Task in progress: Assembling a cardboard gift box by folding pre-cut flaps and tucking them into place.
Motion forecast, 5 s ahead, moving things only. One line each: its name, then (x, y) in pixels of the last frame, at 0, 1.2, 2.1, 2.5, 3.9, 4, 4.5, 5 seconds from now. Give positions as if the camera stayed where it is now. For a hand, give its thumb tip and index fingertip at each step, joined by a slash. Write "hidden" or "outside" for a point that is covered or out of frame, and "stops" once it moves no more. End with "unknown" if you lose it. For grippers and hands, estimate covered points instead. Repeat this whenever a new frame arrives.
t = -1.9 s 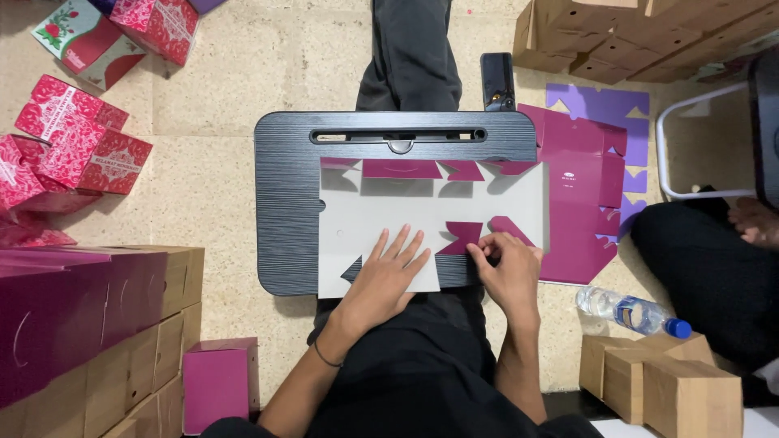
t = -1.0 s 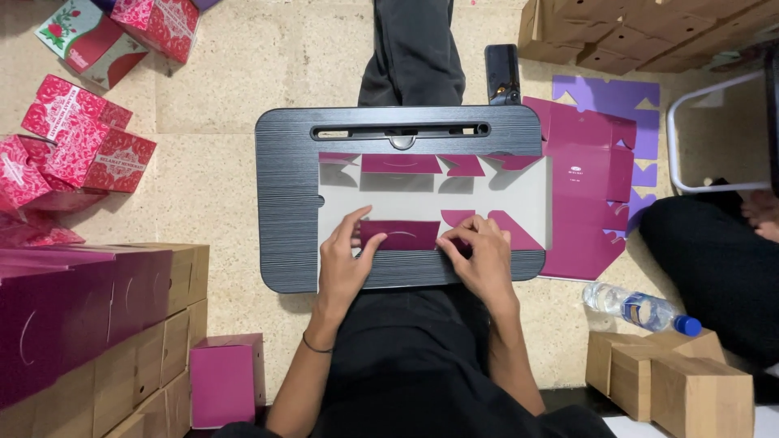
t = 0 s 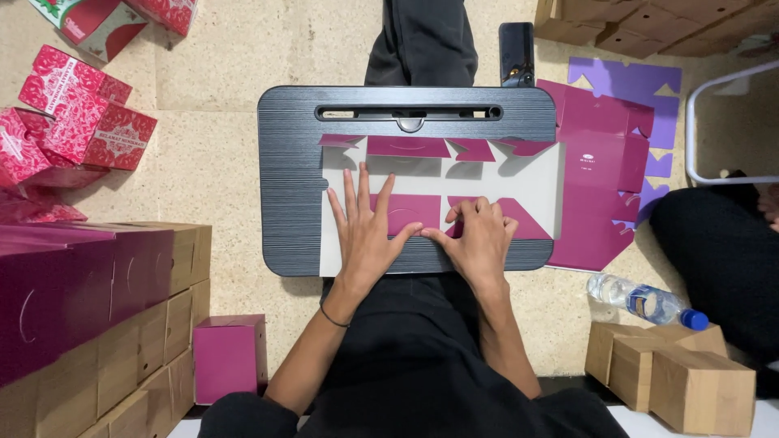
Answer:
magenta cardboard gift box: (436, 191) (478, 201) (482, 198) (483, 198) (443, 199) (437, 203) (428, 205) (441, 199)
left hand: (422, 226)/(392, 179) (369, 282)/(396, 239) (392, 235)/(373, 200) (396, 242)/(375, 198) (343, 223)/(336, 194) (335, 225)/(329, 196) (332, 239)/(330, 205) (382, 257)/(375, 196)
right hand: (425, 232)/(451, 224) (480, 244)/(464, 238) (402, 250)/(427, 238) (428, 249)/(433, 237) (405, 254)/(400, 251) (388, 285)/(390, 271) (371, 196)/(386, 148) (406, 172)/(395, 140)

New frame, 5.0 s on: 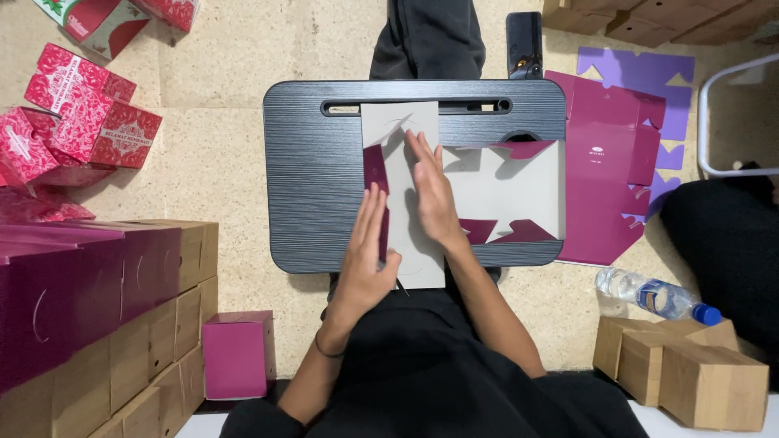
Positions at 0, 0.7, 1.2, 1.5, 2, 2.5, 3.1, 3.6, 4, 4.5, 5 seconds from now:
magenta cardboard gift box: (450, 195) (451, 192) (454, 190) (453, 189) (458, 189) (429, 195) (428, 196) (349, 139) (380, 163) (391, 159) (398, 176)
left hand: (391, 253)/(384, 191) (412, 265)/(402, 196) (437, 256)/(415, 202) (440, 248)/(410, 195) (425, 246)/(414, 200) (332, 219)/(330, 198) (344, 195)/(334, 190) (351, 225)/(330, 215) (413, 233)/(408, 224) (420, 248)/(409, 239) (396, 258)/(372, 226)
right hand: (415, 167)/(403, 135) (392, 182)/(394, 112) (370, 172)/(390, 120) (358, 172)/(392, 105) (370, 137)/(404, 90) (474, 224)/(494, 184) (503, 231)/(510, 208) (524, 223)/(526, 218) (418, 295)/(384, 268) (411, 255)/(400, 247) (483, 270)/(467, 262)

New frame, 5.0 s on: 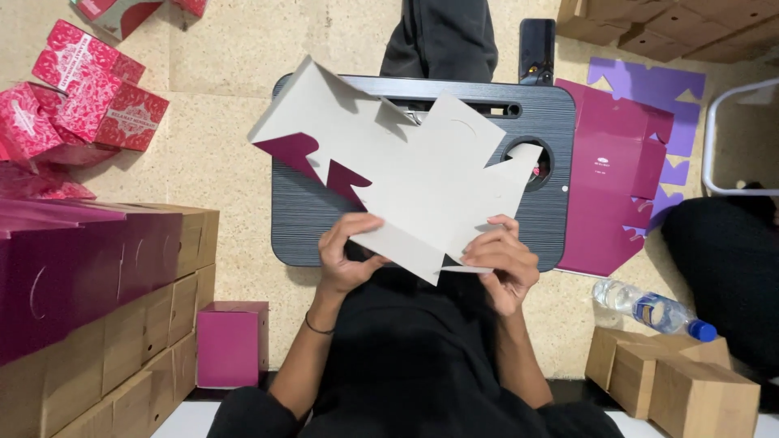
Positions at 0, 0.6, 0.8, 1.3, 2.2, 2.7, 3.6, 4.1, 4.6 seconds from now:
magenta cardboard gift box: (402, 176) (398, 219) (398, 255) (376, 190) (386, 178) (387, 176) (396, 215) (400, 216) (440, 216)
left hand: (396, 258)/(374, 224) (395, 304)/(379, 301) (391, 366)/(373, 339) (395, 275)/(377, 273) (404, 224)/(401, 233) (413, 228)/(409, 235) (379, 257)/(362, 241) (413, 259)/(399, 242) (453, 306)/(440, 254)
right hand: (481, 274)/(466, 266) (519, 313)/(498, 299) (535, 332)/(513, 317) (486, 241)/(474, 243) (458, 226)/(461, 226) (452, 232)/(456, 220) (502, 251)/(515, 255) (485, 265)/(497, 269) (477, 264)/(492, 273)

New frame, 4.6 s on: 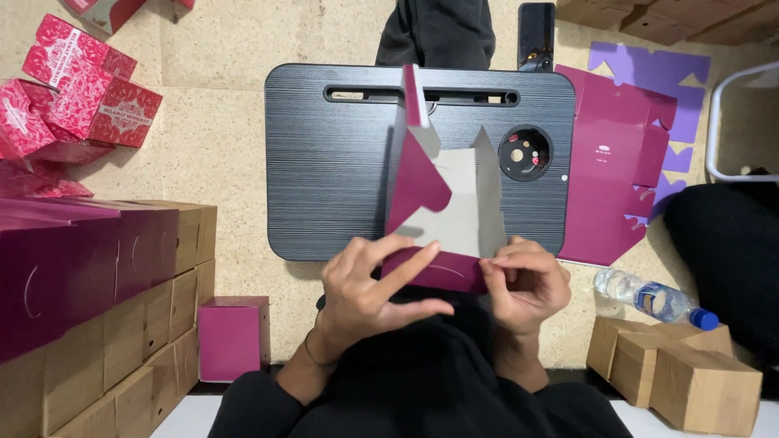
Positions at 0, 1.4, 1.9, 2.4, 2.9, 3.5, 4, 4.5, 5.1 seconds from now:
magenta cardboard gift box: (441, 207) (422, 180) (402, 156) (403, 156) (452, 157) (456, 159) (454, 162) (448, 156) (462, 150)
left hand: (454, 299)/(440, 246) (401, 237)/(413, 237) (404, 253)/(400, 231) (397, 260)/(405, 207) (400, 245)/(410, 207) (412, 253)/(416, 203) (393, 258)/(412, 213) (398, 232)/(414, 216) (414, 204)/(417, 202)
right hand: (479, 256)/(494, 265) (492, 215)/(496, 205) (431, 250)/(422, 245) (439, 237)/(421, 205) (471, 218)/(459, 205) (479, 203)/(471, 204) (481, 209)/(473, 211) (483, 216)/(476, 220) (493, 218)/(490, 222)

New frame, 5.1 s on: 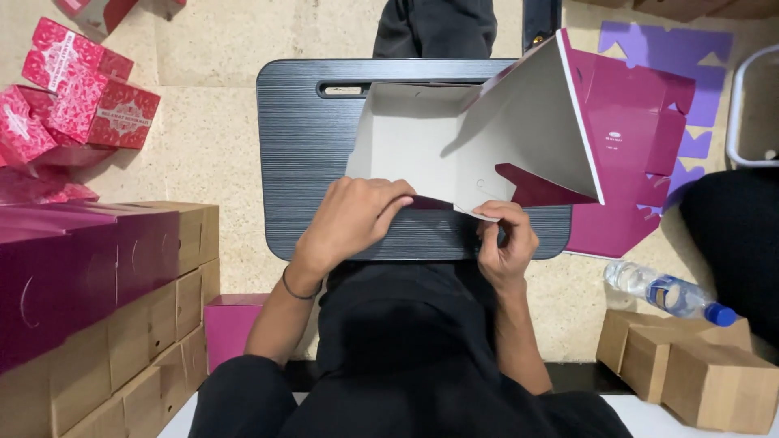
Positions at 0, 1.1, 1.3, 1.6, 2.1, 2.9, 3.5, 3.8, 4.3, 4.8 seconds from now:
magenta cardboard gift box: (456, 140) (454, 135) (422, 130) (424, 135) (437, 141) (424, 151) (414, 149) (416, 150) (420, 151) (432, 157)
left hand: (406, 199)/(410, 196) (432, 197)/(433, 201) (430, 195)/(433, 200) (430, 216)/(440, 207) (373, 205)/(372, 208) (406, 229)/(399, 232) (395, 220)/(380, 220) (398, 219)/(397, 219) (410, 223)/(408, 224) (431, 271)/(437, 264)
right hand: (491, 211)/(488, 215) (472, 209)/(458, 198) (441, 219)/(440, 194) (447, 209)/(449, 187) (453, 211)/(466, 184) (438, 216)/(433, 195) (433, 215)/(424, 196) (427, 220)/(420, 206) (440, 221)/(430, 219) (482, 208)/(476, 209)

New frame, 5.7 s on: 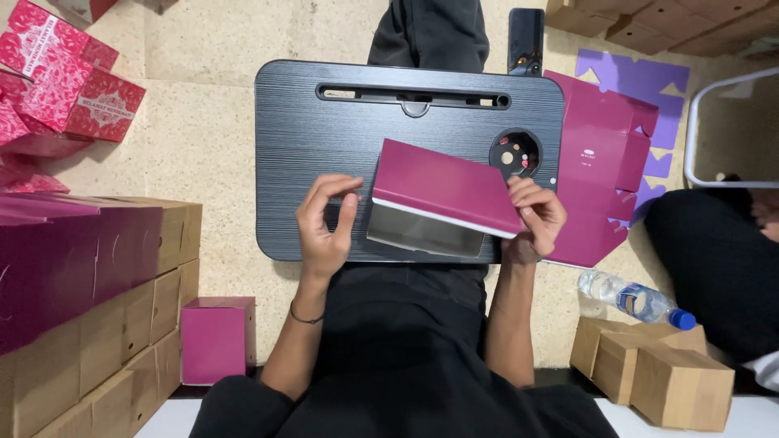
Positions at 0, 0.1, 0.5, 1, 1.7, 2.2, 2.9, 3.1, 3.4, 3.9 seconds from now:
magenta cardboard gift box: (438, 198) (438, 198) (439, 201) (438, 189) (441, 188) (438, 181) (432, 177) (431, 173) stops
left hand: (349, 191)/(360, 182) (343, 191)/(362, 178) (363, 225)/(377, 178) (388, 230)/(388, 223) (395, 235)/(392, 239) (392, 226)/(392, 231) (389, 214)/(396, 219) (389, 212)/(394, 219) (387, 209)/(394, 218) (396, 213)/(392, 202)
right hand: (524, 213)/(521, 211) (526, 215)/(526, 207) (527, 245)/(526, 203) (474, 234)/(481, 223) (480, 231)/(483, 228) (477, 222)/(487, 222) (476, 224)/(486, 225) (477, 218)/(484, 222) (477, 214)/(484, 217) (452, 236)/(487, 184)

